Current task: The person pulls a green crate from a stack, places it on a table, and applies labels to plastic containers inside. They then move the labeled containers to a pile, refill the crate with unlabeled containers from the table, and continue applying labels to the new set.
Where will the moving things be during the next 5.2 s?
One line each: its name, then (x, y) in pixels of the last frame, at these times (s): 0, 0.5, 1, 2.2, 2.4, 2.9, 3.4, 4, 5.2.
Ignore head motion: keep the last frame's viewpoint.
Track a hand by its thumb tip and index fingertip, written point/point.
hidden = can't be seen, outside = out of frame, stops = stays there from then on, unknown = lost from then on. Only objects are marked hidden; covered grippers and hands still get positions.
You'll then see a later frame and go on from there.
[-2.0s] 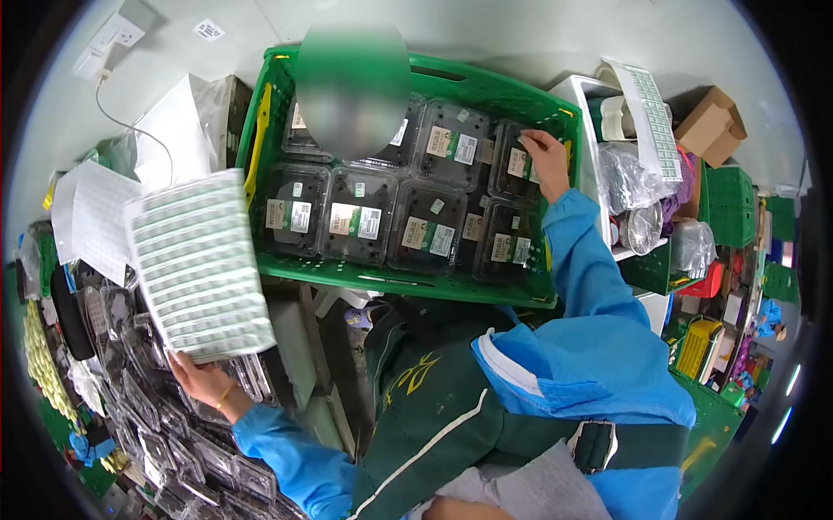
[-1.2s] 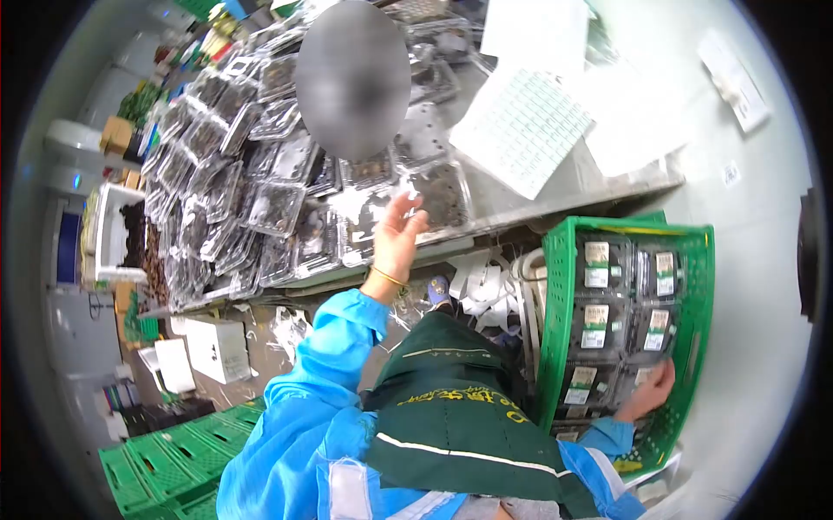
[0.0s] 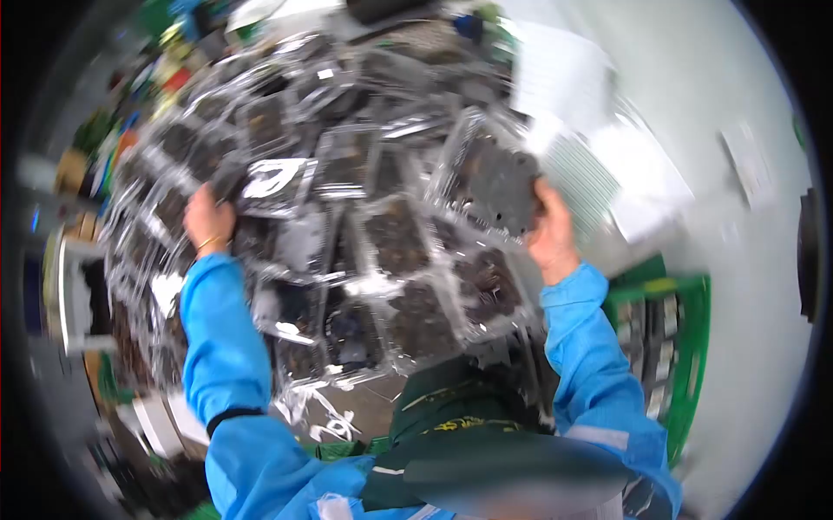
clear clamshell of dark mushrooms: (484, 175) (659, 353) (679, 333) hidden hidden hidden (668, 367) stops
clear clamshell of dark mushrooms: (229, 175) (228, 170) (572, 315) hidden hidden hidden hidden (678, 320) (678, 320)
clear clamshell of dark mushrooms: hidden hidden hidden (276, 197) (276, 197) (296, 202) (655, 410) (663, 414) hidden
clear clamshell of dark mushrooms: hidden hidden hidden (338, 165) (336, 161) (474, 200) (660, 467) (657, 451) (657, 451)
left hand: (221, 204)/(207, 184) (218, 191)/(201, 157) (604, 374)/(637, 350) (246, 217)/(240, 232) (245, 209)/(248, 218) (264, 245)/(273, 229) (649, 413)/(646, 413) (659, 418)/(649, 414) (167, 305)/(174, 306)
right hand: (536, 185)/(522, 177) (681, 351)/(683, 331) (672, 347)/(672, 342) (401, 203)/(409, 192) (349, 178)/(357, 187) (518, 224)/(514, 199) (674, 455)/(676, 447) (681, 406)/(687, 392) (444, 177)/(433, 175)

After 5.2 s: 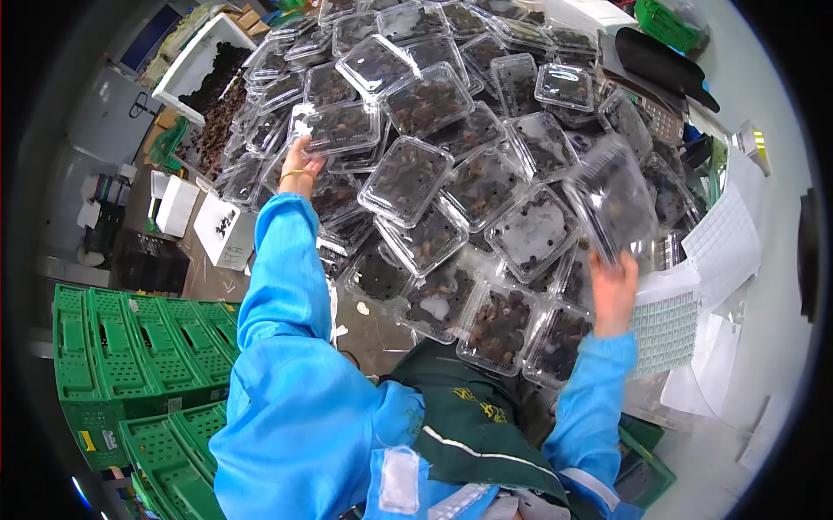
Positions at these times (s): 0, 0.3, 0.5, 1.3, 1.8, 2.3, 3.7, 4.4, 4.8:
clear clamshell of dark mushrooms: (612, 198) (632, 390) (595, 474) (564, 506) (564, 498) stops
clear clamshell of dark mushrooms: (338, 127) (375, 139) (555, 262) (601, 468) (610, 461) stops
clear clamshell of dark mushrooms: (532, 231) hidden hidden hidden hidden (531, 242) (572, 242) (595, 324) outside
clear clamshell of dark mushrooms: hidden hidden hidden hidden hidden hidden (255, 243) (264, 204) (546, 314)
left hand: (305, 135)/(308, 140) (344, 174)/(348, 160) (501, 319)/(524, 311) (588, 499)/(594, 490) (564, 424)/(572, 404) (268, 213)/(241, 227) (247, 267)/(252, 259) (256, 243)/(269, 221) (531, 309)/(543, 292)
right hand: (625, 257)/(617, 247) (607, 437)/(610, 431) (565, 501)/(567, 494) (580, 516)/(583, 503) (605, 478)/(613, 480) (535, 270)/(546, 268) (605, 264)/(602, 256) (636, 330)/(635, 312) outside

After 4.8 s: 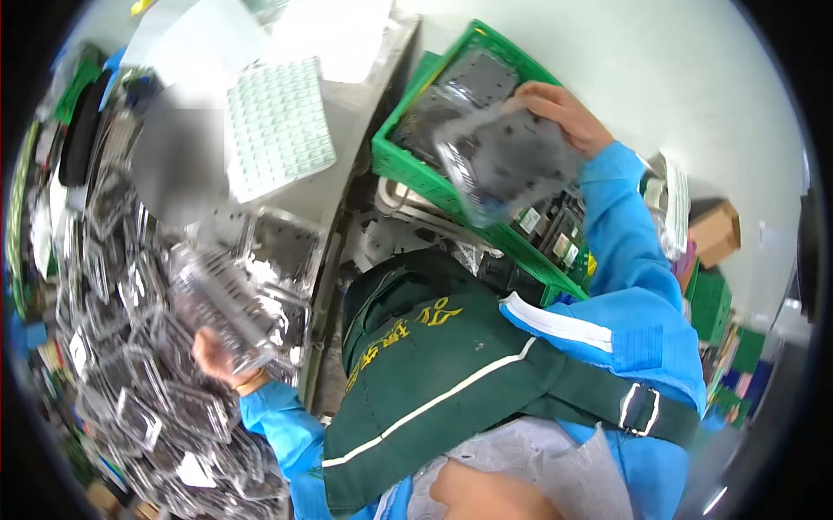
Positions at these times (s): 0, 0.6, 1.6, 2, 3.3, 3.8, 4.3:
clear clamshell of dark mushrooms: (508, 159) (576, 216) (597, 257) (580, 246) (559, 244) stops
clear clamshell of dark mushrooms: (224, 305) (509, 172) (550, 227) (545, 208) (527, 211) stops
long white label backing strip: hidden hidden hidden hidden (375, 238) (383, 243) (401, 298)
left hand: (212, 337)/(200, 324) (474, 173)/(457, 146) (540, 232)/(537, 191) (526, 215)/(527, 194) (375, 313)/(360, 297) (375, 298)/(357, 284) (397, 307)/(398, 289)
right hand: (528, 100)/(513, 100) (568, 180)/(553, 163) (605, 258)/(581, 247) (576, 245)/(566, 233) (392, 264)/(389, 258) (392, 265)/(389, 257) (409, 305)/(404, 304)

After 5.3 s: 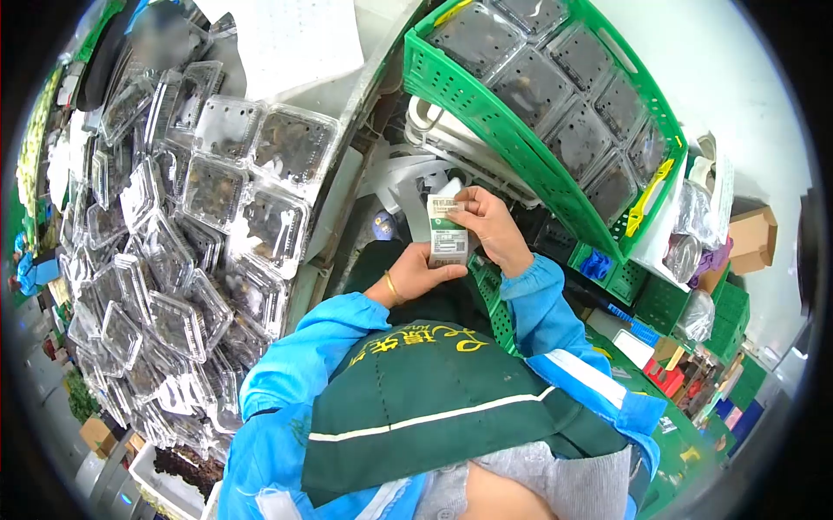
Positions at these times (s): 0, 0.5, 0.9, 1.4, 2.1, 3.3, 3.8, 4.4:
long white label backing strip: (446, 231) (442, 177) (468, 179) (482, 176) (475, 161) (552, 182) (523, 162) (530, 178)
white and green product label: (448, 231) (458, 222) (520, 48) (476, 40) stops
white and green product label: hidden hidden hidden hidden (554, 104) (534, 91) stops
left hand: (456, 262)/(460, 248) (437, 153)/(476, 144) (417, 145)/(469, 136) (477, 163)/(485, 159) (440, 144)/(479, 143) (558, 206)/(557, 204) (518, 151)/(526, 152) (486, 155)/(499, 154)
right hand: (451, 218)/(451, 203) (505, 217)/(494, 204) (525, 24)/(517, 21) (484, 36)/(478, 16) (547, 75)/(543, 71) (584, 140)/(581, 124) (560, 191)/(555, 175) (596, 194)/(594, 189)

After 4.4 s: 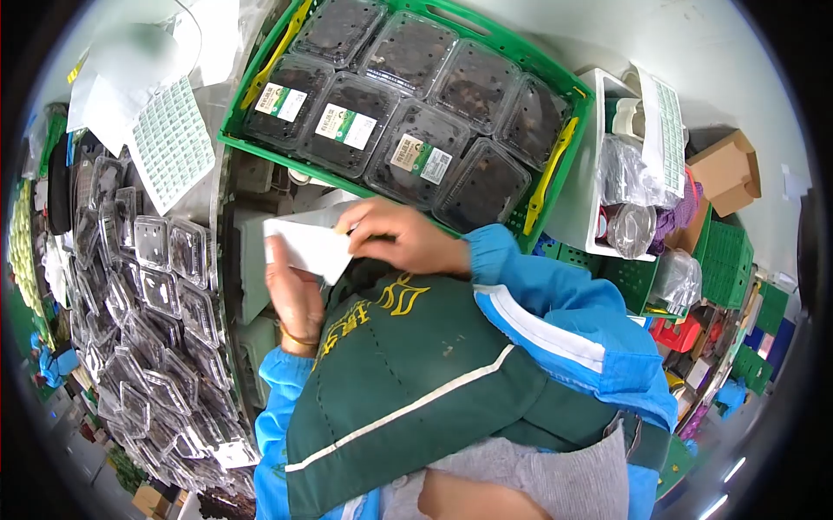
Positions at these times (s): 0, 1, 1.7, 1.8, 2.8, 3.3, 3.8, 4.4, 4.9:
long white label backing strip: (310, 247) (292, 247) (278, 268) (276, 259) (277, 238) (290, 268) (289, 234) (298, 263) (320, 231)
left hand: (269, 241)/(289, 229) (283, 248)/(304, 236) (242, 276)/(283, 269) (252, 286)/(290, 266) (261, 240)/(276, 232) (243, 269)/(297, 263) (273, 238)/(291, 229) (255, 261)/(295, 253) (300, 230)/(321, 225)
right hand: (364, 247)/(358, 243) (332, 265)/(312, 252) (318, 22)/(316, 11) (318, 27)/(315, 14) (303, 239)/(297, 237) (397, 47)/(393, 36) (328, 222)/(308, 212) (466, 76)/(461, 67) (379, 207)/(359, 186)

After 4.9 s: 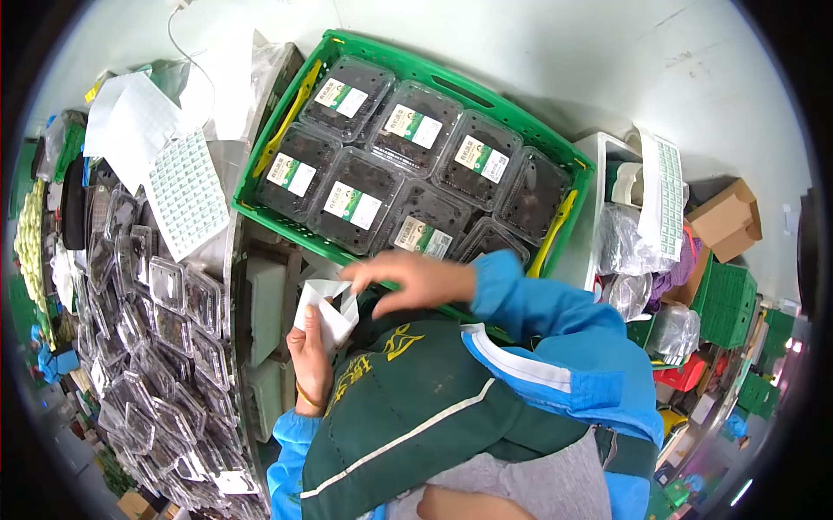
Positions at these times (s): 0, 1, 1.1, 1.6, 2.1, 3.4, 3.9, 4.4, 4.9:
sheet of small green stickers: (186, 195) (186, 195) (186, 195) (186, 195) (186, 195) (190, 200) (281, 245) (285, 263) (289, 286)
long white label backing strip: (327, 312) (337, 338) (327, 327) (282, 324) (263, 301) hidden hidden hidden hidden
left hand: (309, 312)/(328, 306) (338, 346)/(350, 344) (319, 328)/(335, 326) (269, 317)/(283, 310) (255, 296)/(248, 285) (148, 278)/(139, 276) (214, 284)/(194, 261) (205, 289)/(204, 287) (191, 291)/(195, 290)
right hand: (379, 300)/(362, 281) (524, 189)/(523, 163) (484, 209)/(477, 188) (301, 325)/(293, 325) (251, 282)/(252, 279) (168, 128)/(170, 127) (277, 177)/(259, 160) (293, 190)/(293, 185) (282, 200)/(292, 199)

